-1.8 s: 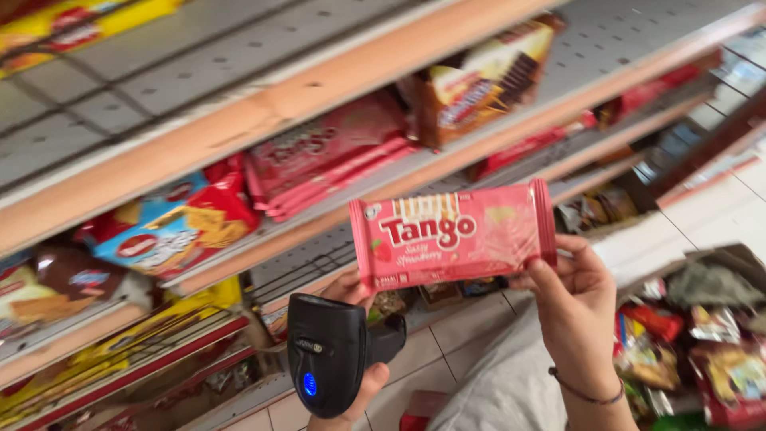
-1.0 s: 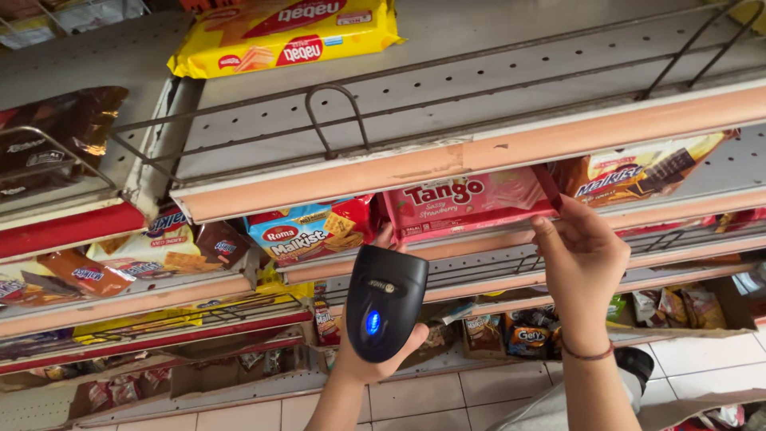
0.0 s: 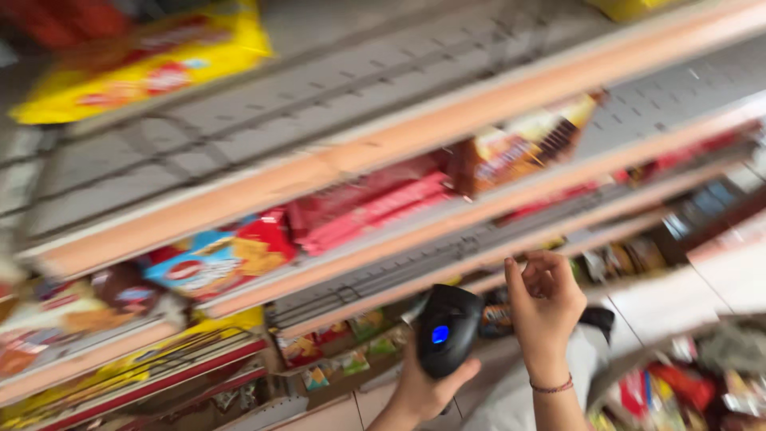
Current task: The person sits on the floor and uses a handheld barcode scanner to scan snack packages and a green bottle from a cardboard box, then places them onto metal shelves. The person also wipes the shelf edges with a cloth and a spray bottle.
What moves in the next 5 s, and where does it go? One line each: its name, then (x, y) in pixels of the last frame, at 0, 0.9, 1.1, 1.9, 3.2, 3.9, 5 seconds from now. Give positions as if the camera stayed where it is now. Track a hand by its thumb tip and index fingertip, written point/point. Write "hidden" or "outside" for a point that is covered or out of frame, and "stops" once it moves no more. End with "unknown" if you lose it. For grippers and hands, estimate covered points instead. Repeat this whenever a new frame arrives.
black handheld barcode scanner: (446, 330) (636, 351) (634, 350) (629, 347) (561, 326) (323, 340) (315, 313)
pink Tango strawberry wafer pack: hidden (618, 340) (606, 342) (660, 362) (692, 368) (414, 265) (334, 216)
left hand: (473, 362)/(448, 322) (644, 369)/(639, 367) (641, 369)/(638, 368) (636, 364)/(633, 363) (573, 364)/(574, 342) (375, 369)/(363, 290) (350, 323)/(305, 254)
right hand: (511, 262)/(528, 261) (610, 387)/(621, 384) (601, 388)/(613, 381) (635, 387)/(648, 384) (724, 428)/(716, 412) (517, 283)/(528, 268) (428, 205)/(435, 190)

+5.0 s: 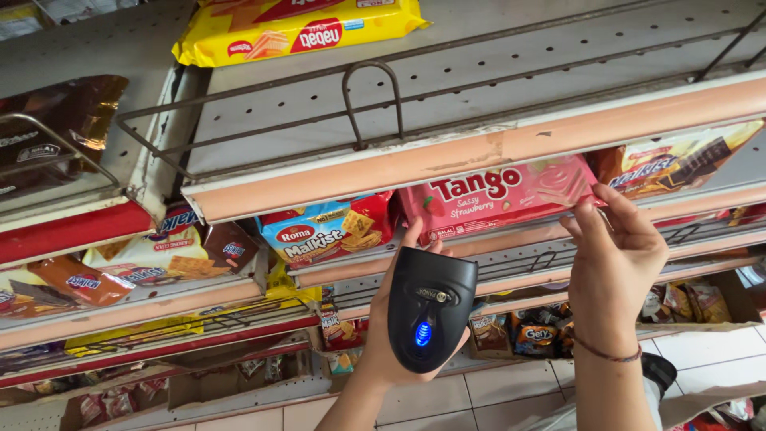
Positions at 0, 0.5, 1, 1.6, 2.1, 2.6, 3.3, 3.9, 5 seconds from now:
black handheld barcode scanner: (430, 309) (429, 290) (424, 288) (410, 283) (584, 400) (691, 413) (684, 406) (712, 425) (414, 380)
pink Tango strawberry wafer pack: (497, 194) (503, 192) (503, 188) (486, 155) stops
pink Tango strawberry wafer pack: hidden hidden hidden hidden outside outside outside outside (615, 347)
left hand: (468, 330)/(429, 234) (467, 313)/(409, 210) (466, 317)/(427, 222) (454, 305)/(419, 248) outside outside (687, 428)/(681, 417) outside outside/(451, 327)
right hand: (588, 201)/(596, 184) (570, 197)/(588, 182) (568, 193)/(602, 177) (568, 206)/(601, 198) (666, 379)/(677, 378) outside outside/(640, 417) outside (702, 389)/(723, 376)

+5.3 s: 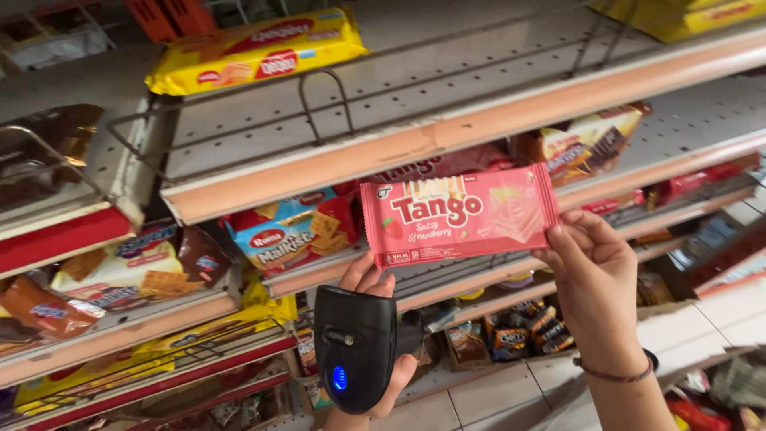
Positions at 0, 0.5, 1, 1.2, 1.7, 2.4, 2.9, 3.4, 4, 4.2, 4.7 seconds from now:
black handheld barcode scanner: (356, 347) (369, 311) (404, 295) (381, 286) (403, 292) (466, 329) (623, 390) (646, 384) (643, 376) (644, 375) (618, 406)
pink Tango strawberry wafer pack: (461, 215) (438, 181) (443, 183) (436, 187) (427, 188) (404, 185) hidden hidden hidden hidden hidden
left hand: (412, 358)/(389, 280) (414, 317)/(379, 242) (441, 294)/(380, 221) (421, 291)/(385, 227) (432, 291)/(413, 248) (501, 352)/(471, 281) (634, 424)/(628, 404) (650, 404)/(641, 404) (648, 396)/(640, 395) (648, 397)/(639, 396) (603, 414)/(604, 396)
right hand: (560, 229)/(565, 217) (513, 186)/(527, 158) (494, 189)/(516, 165) (490, 195)/(508, 169) (457, 222)/(469, 180) (510, 273)/(538, 235) (688, 430)/(721, 421) outside outside outside outside

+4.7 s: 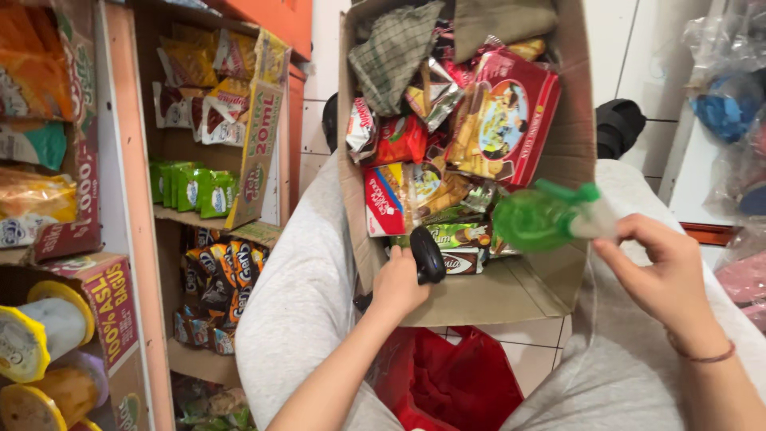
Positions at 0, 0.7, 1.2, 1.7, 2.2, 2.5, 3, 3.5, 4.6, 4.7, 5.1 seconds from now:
black handheld barcode scanner: (427, 255) (446, 249) (477, 235) (513, 190) (483, 168) (422, 100) (476, 208) (455, 135) (540, 151) (549, 149) (504, 135)
green spray bottle: (541, 219) (646, 129) (668, 106) (689, 113) (630, 187) (558, 220) (518, 234) (540, 259) stops
red Khong Guan biscuit pack: (505, 117) (505, 117) (505, 117) (505, 117) (427, 84) (407, 45) (439, 115) (478, 162) (519, 215) (519, 220) (531, 183)
left hand: (426, 288)/(409, 263) (421, 268)/(426, 249) (461, 260)/(457, 233) (491, 224)/(491, 183) (450, 204)/(459, 161) (405, 145)/(402, 93) (453, 246)/(455, 202) (450, 171)/(438, 133) (537, 189)/(519, 161) (550, 185)/(533, 154) (524, 160)/(502, 147)
right hand: (598, 242)/(609, 238) (686, 131)/(683, 155) (700, 122)/(695, 150) (714, 138)/(707, 163) (597, 230)/(623, 230) (507, 269)/(530, 259) (509, 249)/(526, 232) (533, 223)/(546, 208) (561, 197)/(565, 191) (562, 197)/(567, 189) (568, 195)/(571, 188)

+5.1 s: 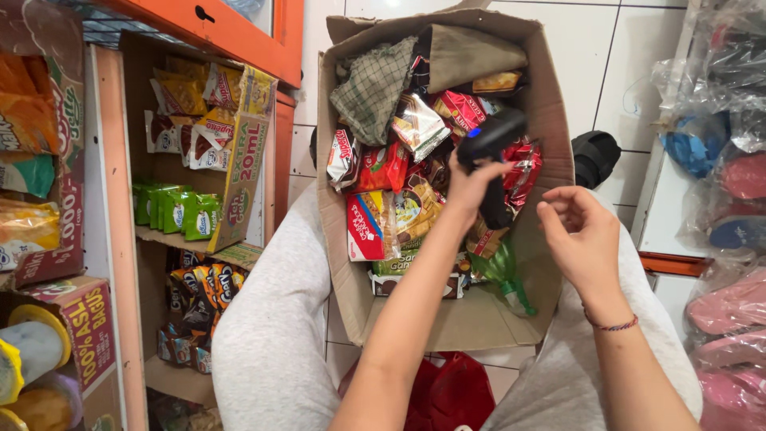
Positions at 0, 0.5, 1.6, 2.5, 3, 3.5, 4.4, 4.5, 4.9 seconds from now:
black handheld barcode scanner: (492, 138) (497, 133) (405, 270) (403, 252) (398, 248) (401, 287) stops
green spray bottle: (498, 268) (498, 268) (498, 268) (488, 280) (484, 329) hidden hidden hidden hidden
red Khong Guan biscuit pack: (512, 189) (505, 199) (434, 268) (451, 303) stops
red Khong Guan biscuit pack: (462, 113) (462, 109) (437, 321) (436, 340) (436, 340) hidden hidden hidden hidden
left hand: (509, 165)/(490, 150) (498, 161)/(489, 155) (394, 299)/(391, 287) (400, 275)/(386, 243) (399, 296)/(380, 242) outside unknown
right hand: (543, 204)/(547, 198) (543, 206)/(547, 198) (519, 219)/(525, 209) (503, 297)/(502, 283) (491, 307)/(502, 312) outside outside outside unknown

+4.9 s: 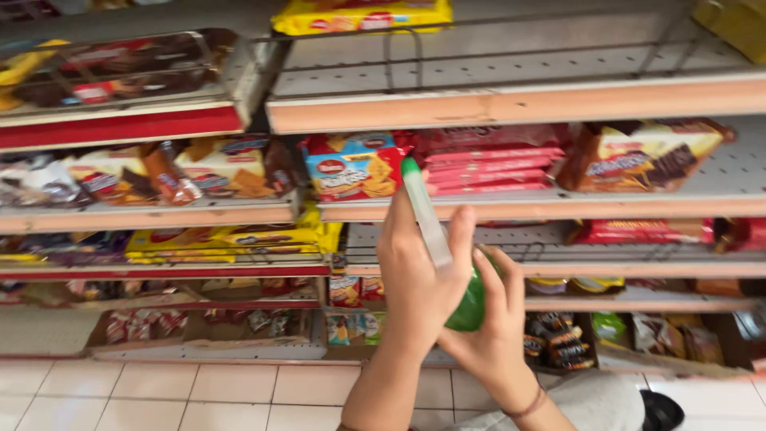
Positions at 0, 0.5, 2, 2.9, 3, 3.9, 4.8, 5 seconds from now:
green spray bottle: (462, 291) (448, 284) outside outside outside (463, 307) (395, 335) (427, 326)
left hand: (467, 210)/(430, 184) (460, 186)/(438, 187) outside outside outside (463, 247)/(460, 235) (411, 285)/(404, 287) (449, 287)/(439, 284)
right hand: (429, 314)/(479, 255) (417, 304)/(467, 238) outside (733, 334)/outside (701, 339)/outside (474, 340)/(500, 292) (446, 317)/(452, 293) (473, 318)/(481, 296)

